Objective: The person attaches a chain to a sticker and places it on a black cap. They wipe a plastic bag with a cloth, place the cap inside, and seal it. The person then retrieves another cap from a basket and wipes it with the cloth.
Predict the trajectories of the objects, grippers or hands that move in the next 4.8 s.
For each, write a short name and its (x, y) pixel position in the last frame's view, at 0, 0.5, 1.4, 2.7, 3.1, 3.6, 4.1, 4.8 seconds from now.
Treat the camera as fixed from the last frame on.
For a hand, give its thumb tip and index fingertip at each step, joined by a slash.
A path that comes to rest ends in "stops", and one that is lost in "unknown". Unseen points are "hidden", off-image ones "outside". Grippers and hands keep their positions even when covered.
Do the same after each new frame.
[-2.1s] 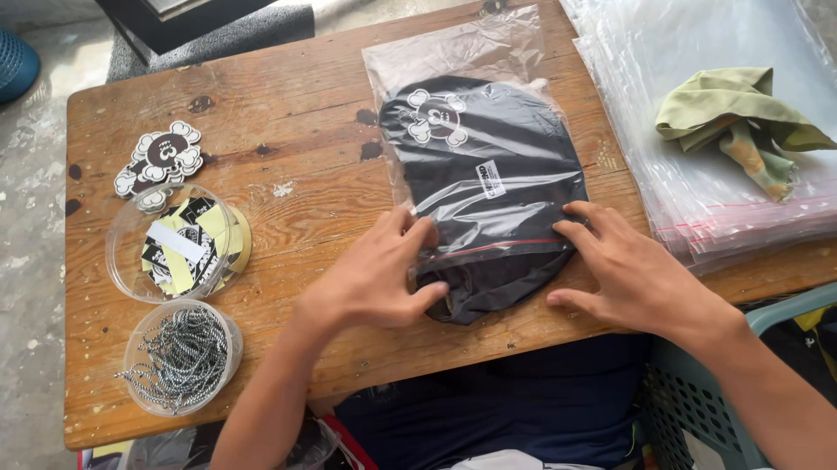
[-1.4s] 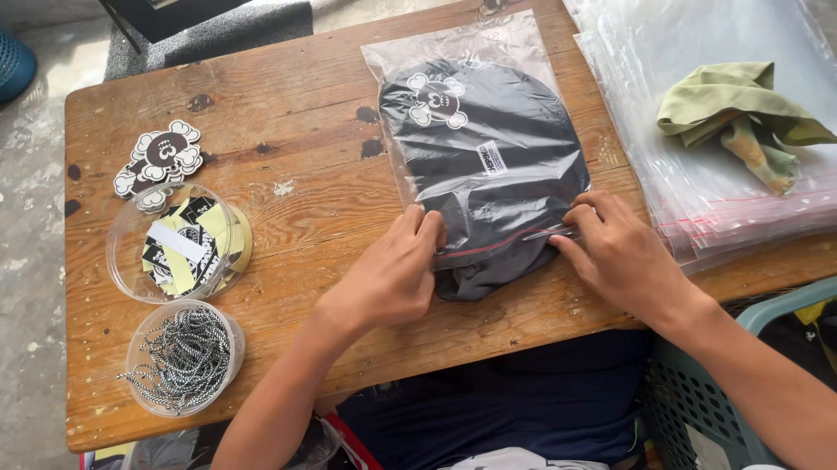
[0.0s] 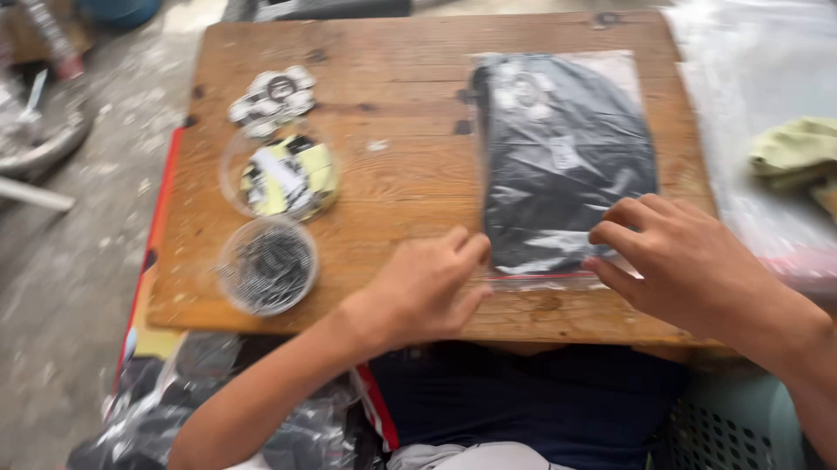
black cap with skull tag: (565, 163) (565, 163) (565, 163) (562, 141) (565, 152) (556, 157) (559, 162) (563, 164)
clear zip plastic bag: (565, 172) (565, 172) (565, 172) (563, 151) (567, 163) (564, 164) (568, 171) (568, 170)
CHIPIND logo sticker: hidden hidden (359, 177) (530, 163) (535, 173) stops
left hand: (488, 291)/(477, 263) (246, 188)/(248, 181) (305, 165)/(308, 176) (563, 253)/(563, 250) (550, 268)/(551, 253) (524, 281)/(537, 260) (526, 288)/(534, 266) (538, 287)/(541, 274)
right hand: (587, 268)/(594, 247) (313, 196)/(306, 184) (361, 177)/(330, 152) (537, 244)/(542, 183) (638, 291)/(659, 281) (694, 267)/(691, 270) (690, 278)/(695, 279) (686, 278)/(688, 286)

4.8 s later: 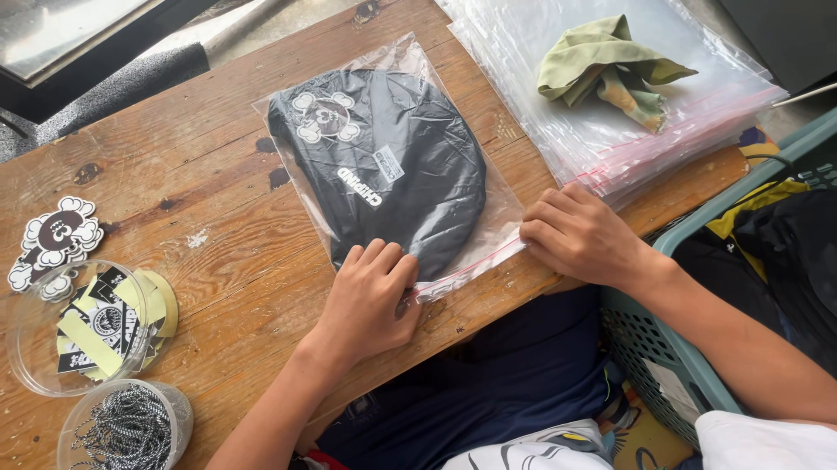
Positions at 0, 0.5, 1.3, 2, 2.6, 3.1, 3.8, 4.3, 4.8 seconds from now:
right hand: (523, 230)/(526, 237) (521, 235)/(526, 243) (519, 241)/(525, 247) (515, 241)/(520, 246) (508, 247)/(517, 254) (504, 251)/(504, 258) (493, 260)/(491, 260) (489, 263)/(485, 266) (481, 268)/(476, 267)

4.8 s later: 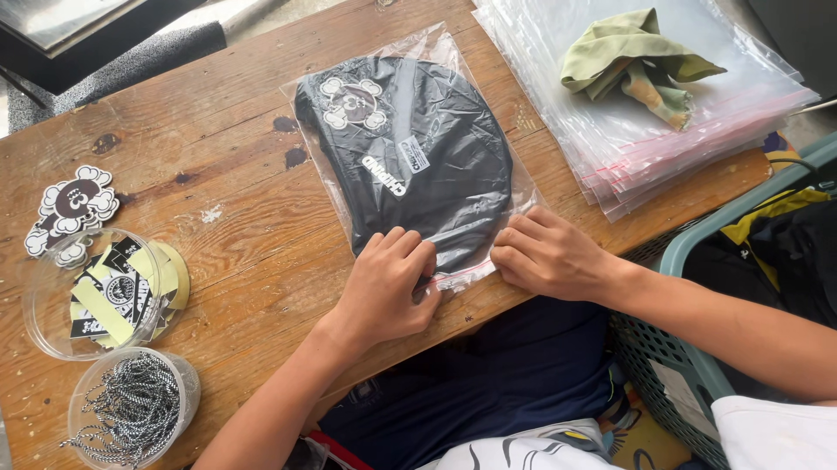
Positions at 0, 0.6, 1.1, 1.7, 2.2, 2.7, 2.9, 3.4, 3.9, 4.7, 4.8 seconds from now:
left hand: (435, 284)/(424, 277) (436, 289)/(424, 279) (437, 289)/(426, 280) (436, 290)/(428, 275) (427, 296)/(430, 276) (425, 301)/(429, 277) (425, 302)/(429, 277) (427, 299)/(428, 275) (417, 305)/(429, 276) (409, 318)/(427, 263) (408, 320)/(426, 260)
right hand: (497, 255)/(491, 255) (492, 258)/(484, 258) (485, 260)/(480, 258) (474, 262)/(471, 261) (472, 265)/(467, 265) (463, 269)/(463, 268) (456, 274)/(459, 271) (451, 276)/(456, 271) (447, 281)/(453, 278) (433, 286)/(444, 283) (431, 286)/(442, 283)

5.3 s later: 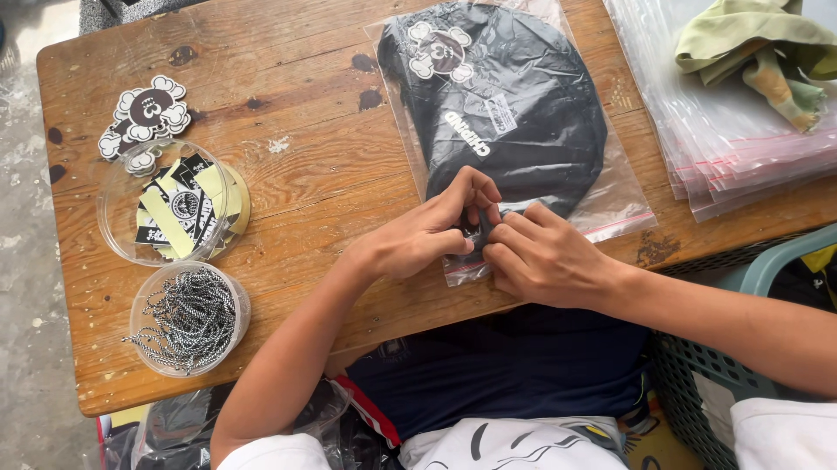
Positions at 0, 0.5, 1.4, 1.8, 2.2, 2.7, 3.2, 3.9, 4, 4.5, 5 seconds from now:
black cap with skull tag: (494, 112) (492, 113) (493, 114) (490, 109) (470, 152) (533, 146) (527, 183) (473, 200) stops
clear zip plastic bag: (502, 125) (500, 126) (500, 124) (493, 119) (467, 166) (523, 161) (519, 194) (473, 207) stops
left hand: (466, 250)/(492, 206) (468, 249)/(493, 206) (474, 242)/(495, 209) (495, 231)/(508, 205) (481, 218)/(472, 176) (487, 222)/(515, 165) (488, 218)/(512, 183) (428, 179)/(403, 149) (462, 182)/(449, 128) (457, 182)/(465, 114) (454, 186)/(462, 115)
right hand: (493, 255)/(500, 255) (483, 260)/(490, 260) (476, 267)/(484, 261) (544, 194)/(565, 149) (485, 75)/(496, 33) (594, 29)/(611, 32) (561, 144)/(517, 112) (455, 281)/(455, 154) (455, 283)/(456, 158) stops

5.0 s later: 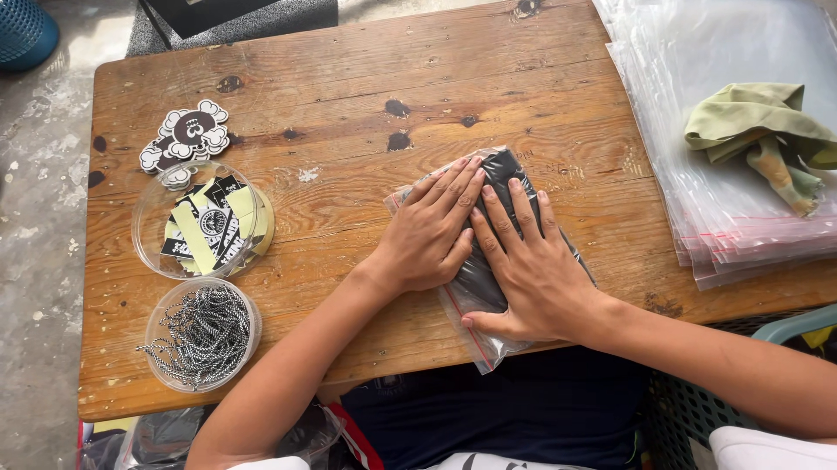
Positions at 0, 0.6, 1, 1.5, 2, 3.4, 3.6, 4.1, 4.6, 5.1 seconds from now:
black cap with skull tag: (488, 245) (495, 241) (503, 244) (498, 250) (501, 245) (508, 255) (510, 253) (512, 259) (506, 262) (554, 225)
clear zip plastic bag: (488, 252) (493, 251) (496, 253) (498, 261) (498, 254) (505, 263) (507, 261) (509, 267) (502, 272) (545, 237)
left hand: (470, 234)/(484, 171) (472, 239)/(489, 174) (476, 239)/(487, 176) (499, 281)/(478, 274) (503, 302)/(490, 290) (509, 304)/(496, 292) (510, 305)/(496, 292) (510, 306)/(498, 292) (464, 282)/(454, 284) (446, 214)/(412, 196)
right hand: (460, 325)/(474, 214) (463, 324)/(478, 231) (499, 350)/(489, 280) (510, 242)/(521, 244) (387, 192)/(402, 192) (410, 217)/(418, 216) (406, 200)/(416, 198) (406, 224)/(416, 221) (420, 202)/(428, 144) (618, 203)/(611, 176)

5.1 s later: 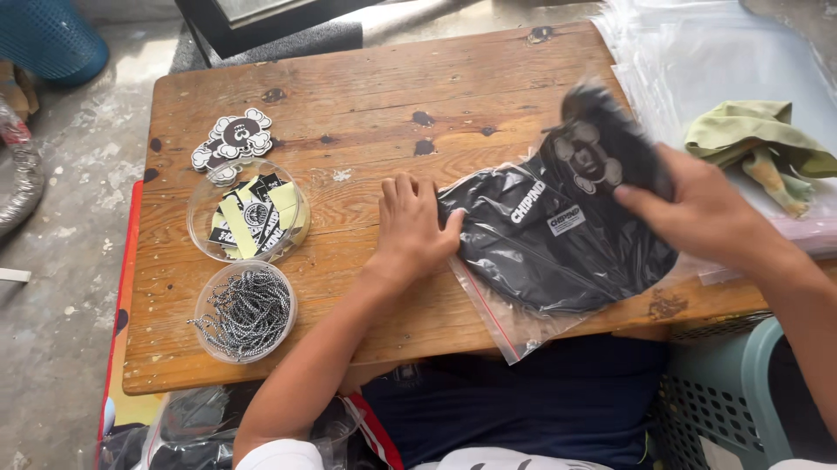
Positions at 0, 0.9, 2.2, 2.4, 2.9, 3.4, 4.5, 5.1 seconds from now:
black cap with skull tag: (562, 222) (361, 355) hidden hidden hidden hidden hidden hidden
clear zip plastic bag: (555, 232) (355, 368) hidden hidden hidden hidden hidden hidden
black cap with white label: hidden hidden (824, 460) (824, 460) (726, 423) (822, 461) (509, 239) (519, 242)
light green cloth: (756, 144) (756, 144) (756, 144) (756, 144) (756, 144) (756, 144) (756, 144) (739, 151)
left hand: (462, 214)/(432, 197) (128, 442)/(116, 452) outside/(669, 453) outside (660, 358)/(674, 329) (773, 397)/(742, 371) (453, 212)/(433, 169) (466, 227)/(462, 189)
right hand: (621, 199)/(614, 177) (510, 236)/(491, 209) outside outside outside outside (610, 259)/(613, 233) (742, 163)/(737, 140)

